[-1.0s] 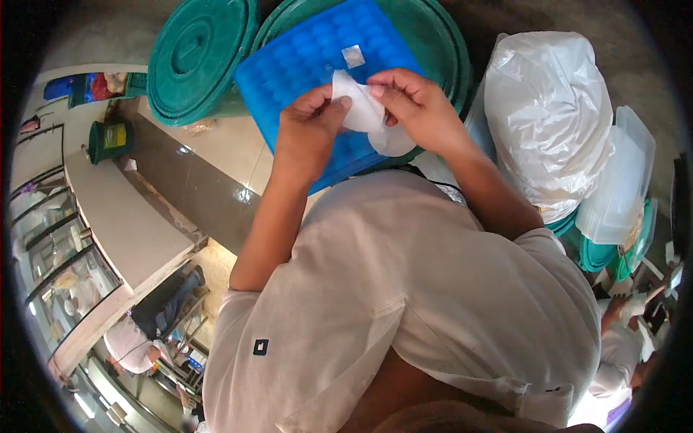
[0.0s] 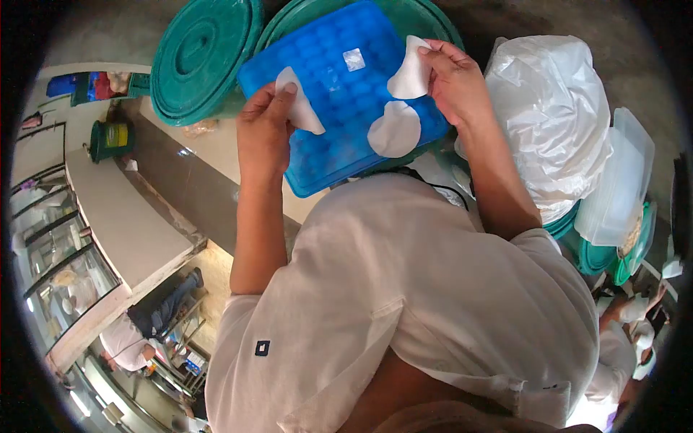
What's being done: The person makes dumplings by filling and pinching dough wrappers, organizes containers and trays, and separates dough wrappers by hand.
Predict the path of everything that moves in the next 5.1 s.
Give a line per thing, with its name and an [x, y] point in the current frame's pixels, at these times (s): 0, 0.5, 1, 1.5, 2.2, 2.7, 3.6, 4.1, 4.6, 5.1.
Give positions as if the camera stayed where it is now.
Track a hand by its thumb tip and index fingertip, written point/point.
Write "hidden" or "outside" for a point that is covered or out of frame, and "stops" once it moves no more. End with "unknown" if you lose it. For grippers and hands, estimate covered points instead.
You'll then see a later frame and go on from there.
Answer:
white dough wrapper stack: [300, 104] [358, 120] [364, 144] [321, 125] [332, 127] [337, 129] [356, 117] [363, 135] [370, 140] [350, 134]
thin white dough wrapper: [410, 73] [412, 84] [382, 120] hidden hidden hidden hidden hidden hidden hidden
round white dough wrapper: [394, 130] [394, 130] [394, 130] [394, 138] [395, 139] [396, 137] [386, 157] [434, 160] [436, 175] [430, 158]
left hand: [289, 87]/[295, 83] [355, 100]/[359, 96] [365, 116]/[368, 114] [322, 115]/[324, 115] [333, 120]/[335, 118] [336, 120]/[337, 120] [346, 113]/[356, 111] [360, 119]/[363, 119] [373, 126]/[376, 127] [348, 124]/[350, 126]
right hand: [425, 48]/[417, 44] [413, 57]/[405, 55] [381, 94]/[371, 96] [407, 116]/[408, 105] [411, 110]/[413, 106] [403, 124]/[394, 118] [403, 141]/[399, 139] [412, 125]/[410, 124] [403, 147]/[394, 143] [399, 133]/[397, 132]

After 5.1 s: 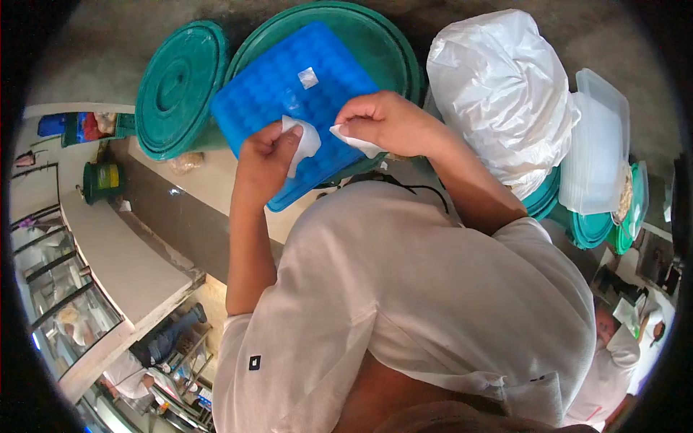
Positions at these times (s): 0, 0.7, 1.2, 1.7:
white dough wrapper stack: [302, 142] [311, 141] [322, 137] [335, 125]
round white dough wrapper: [357, 142] [348, 150] [355, 151] [588, 99]
left hand: [298, 133]/[302, 136] [313, 144]/[308, 145] [324, 145]/[317, 145] [334, 131]/[327, 134]
right hand: [343, 132]/[343, 132] [354, 150]/[352, 146] [365, 154]/[360, 153] [629, 107]/[619, 96]

